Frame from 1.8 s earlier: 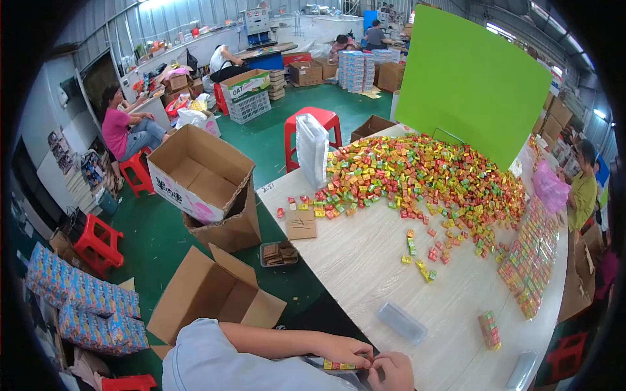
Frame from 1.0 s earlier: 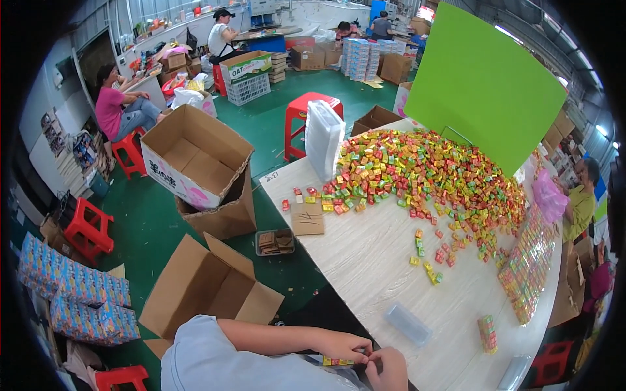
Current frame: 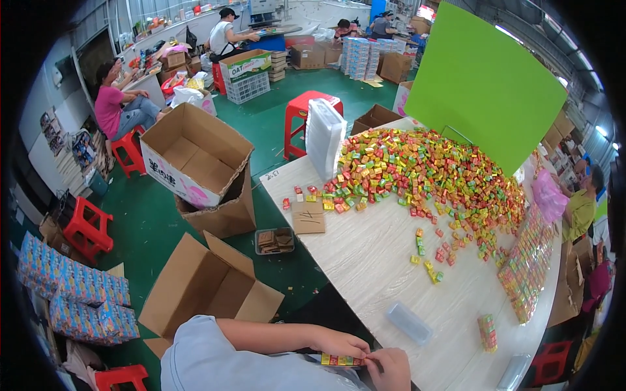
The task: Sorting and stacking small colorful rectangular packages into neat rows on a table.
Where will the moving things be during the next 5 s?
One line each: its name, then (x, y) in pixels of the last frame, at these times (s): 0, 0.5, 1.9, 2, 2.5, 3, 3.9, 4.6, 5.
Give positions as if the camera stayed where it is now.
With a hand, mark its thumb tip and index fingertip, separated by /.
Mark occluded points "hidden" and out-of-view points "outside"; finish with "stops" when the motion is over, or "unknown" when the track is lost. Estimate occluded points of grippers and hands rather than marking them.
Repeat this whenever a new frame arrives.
filled candy tray: (341, 361) (342, 363) (390, 359) (432, 337) (491, 324) (489, 322) (487, 323) (493, 323) (493, 325)
left hand: (366, 357)/(366, 364) (360, 361)/(364, 365) (389, 348)/(399, 341) (393, 325)/(404, 313) (387, 316)/(393, 301) (386, 303)/(391, 292) (384, 298)/(389, 291) (388, 297)/(389, 288) (411, 273)/(413, 265)
right hand: (368, 360)/(371, 357) (367, 359)/(369, 356) (404, 375)/(415, 368) (446, 359)/(456, 354) (492, 339)/(498, 337) (487, 343)/(496, 335) (480, 348)/(494, 335) (484, 345)/(501, 330) (466, 326)/(472, 319)

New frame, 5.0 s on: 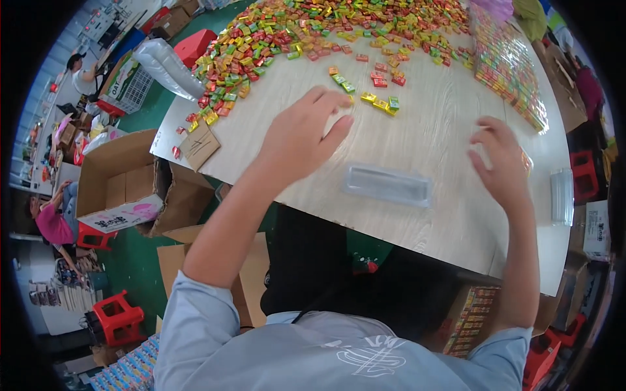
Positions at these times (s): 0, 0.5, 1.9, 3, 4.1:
yellow candy packet: (345, 102) (345, 102) hidden (342, 103) (331, 108)
yellow candy packet: (368, 98) (368, 98) (368, 106) (359, 111) (359, 111)
yellow candy packet: (390, 110) (394, 113) (395, 112) (405, 119) (405, 119)
green candy packet: (394, 103) hidden (405, 113) (415, 120) (415, 122)
left hand: (346, 120)/(344, 109) (365, 92)/(371, 85) (365, 117)/(376, 108) (345, 115)/(360, 95) (354, 92)/(348, 83)
right hand: (475, 154)/(478, 141) (403, 120)/(403, 108) (405, 127)/(396, 109) (417, 131)/(408, 114) (420, 99)/(420, 95)

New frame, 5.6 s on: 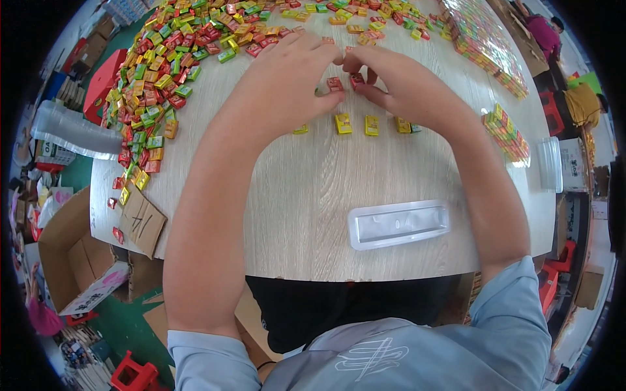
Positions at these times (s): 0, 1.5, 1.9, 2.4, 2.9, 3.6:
yellow candy packet: (300, 129) (300, 129) (305, 128) (311, 127) (316, 125) (344, 155)
yellow candy packet: (343, 123) (343, 123) (343, 123) (343, 123) (344, 126) (372, 156)
yellow candy packet: (372, 125) (372, 125) (372, 125) (372, 125) (371, 126) (399, 161)
green candy packet: (415, 128) (372, 84) (363, 112) (381, 125) (384, 126) (411, 163)
red candy packet: (357, 81) hidden hidden (355, 123) (355, 125) (378, 153)
red candy packet: (335, 85) (317, 84) (316, 111) (322, 120) (328, 128) (349, 150)
left hand: (339, 88)/(335, 62) (321, 92)/(316, 82) (320, 123)/(311, 117) (324, 132)/(317, 118) (326, 141)/(328, 116) (362, 167)/(363, 140)
right hand: (360, 85)/(348, 68) (378, 99)/(379, 83) (371, 125)/(373, 110) (391, 138)/(397, 127) (376, 138)/(370, 115) (398, 169)/(391, 146)

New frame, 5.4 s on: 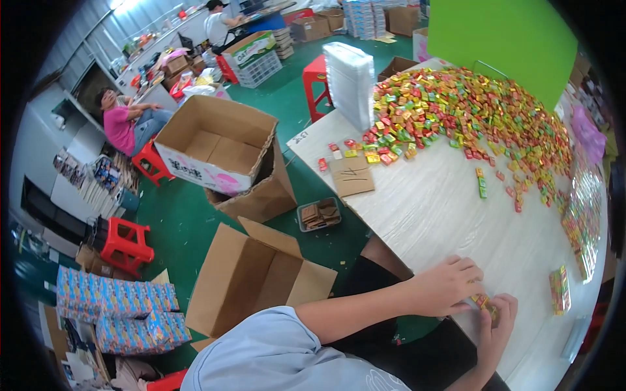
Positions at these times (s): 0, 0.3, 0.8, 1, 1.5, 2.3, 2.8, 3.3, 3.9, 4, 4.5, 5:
clear plastic tray stack: (473, 305) (474, 309) (467, 309) (468, 305) (473, 301) (473, 301) (474, 300) (473, 300) (476, 299) stops
clear tray of candies: (482, 304) (484, 297) (485, 297) (485, 300) (571, 305) (559, 327) stops
left hand: (465, 312)/(478, 295) (461, 314)/(482, 293) (454, 312)/(478, 291) (452, 310)/(480, 282) (452, 305)/(474, 277) (450, 305)/(472, 280) (451, 303)/(472, 280) (452, 304)/(472, 280) (458, 306)/(476, 281) (460, 302)/(477, 277) stops
right hand: (483, 312)/(492, 305) (479, 316)/(488, 311) (478, 317)/(487, 316) (476, 316)/(485, 315) (558, 314)/(563, 312) (549, 349)/(552, 346) (558, 343)/(561, 339) (561, 298)/(564, 295) (567, 301)/(569, 296) (569, 300)/(571, 296) (512, 249)/(515, 242) (475, 206)/(476, 201)

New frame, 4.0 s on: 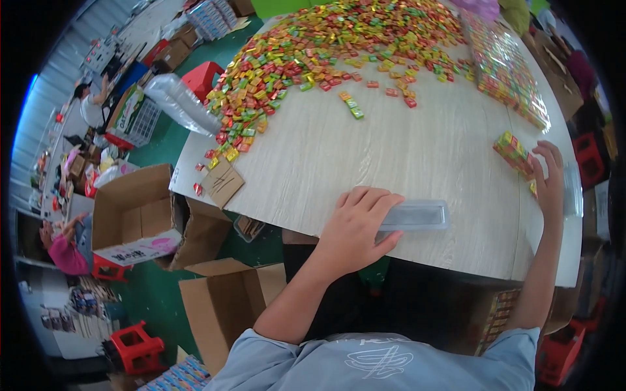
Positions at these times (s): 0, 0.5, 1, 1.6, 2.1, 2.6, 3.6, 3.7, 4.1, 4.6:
red candy packet: hidden hidden hidden hidden hidden hidden (352, 97) (352, 96) (361, 98) (364, 102)
orange candy packet: (345, 97) (345, 97) (345, 97) (352, 97) (358, 97) (360, 98) (365, 100) (365, 100) hidden hidden
green candy packet: (352, 106) (352, 106) hidden hidden hidden hidden hidden (376, 99) hidden hidden
left hand: (396, 235)/(399, 201) (398, 231)/(398, 199) (393, 233)/(397, 201) (340, 107)/(338, 97) (345, 110)/(350, 96) (343, 104)/(334, 83) (348, 114)/(346, 99) (348, 114)/(347, 98) (351, 118)/(358, 88) (342, 100)/(331, 78)
right hand: (535, 159)/(536, 153) (423, 149)/(421, 140) (360, 131)/(358, 125) (377, 105)/(368, 97) (370, 115)/(356, 102) (370, 112)/(362, 99) (381, 107)/(373, 95) (381, 107)/(373, 95) (375, 112)/(367, 99) (372, 113)/(362, 100)

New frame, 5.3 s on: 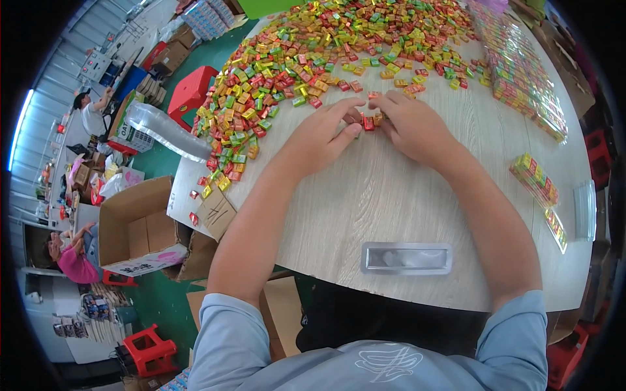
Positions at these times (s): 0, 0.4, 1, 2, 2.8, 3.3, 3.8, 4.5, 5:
green candy packet: (356, 129) (356, 129) hidden (344, 143) (342, 132) (342, 133) (347, 132) (339, 137) (336, 131)
light red candy packet: (352, 117) (361, 126) (362, 127) (364, 126) (364, 126) (364, 126) (368, 126) (361, 130) (357, 128)
yellow candy packet: hidden hidden hidden hidden (435, 98) (424, 140) (411, 123) (401, 127) (394, 124)
left hand: (355, 129)/(361, 102) (361, 136)/(365, 111) (362, 142)/(366, 115) (361, 152)/(363, 118) (367, 140)/(365, 109) (368, 137)/(368, 106) (375, 135)/(373, 110) (355, 146)/(351, 114) (360, 141)/(358, 116)
right hand: (383, 120)/(376, 109) (402, 101)/(397, 97) (430, 86)/(421, 83) (410, 67)/(400, 61) (438, 93)/(444, 92) (434, 144)/(436, 139) (417, 128)/(416, 116) (405, 135)/(401, 109) (386, 131)/(383, 109)

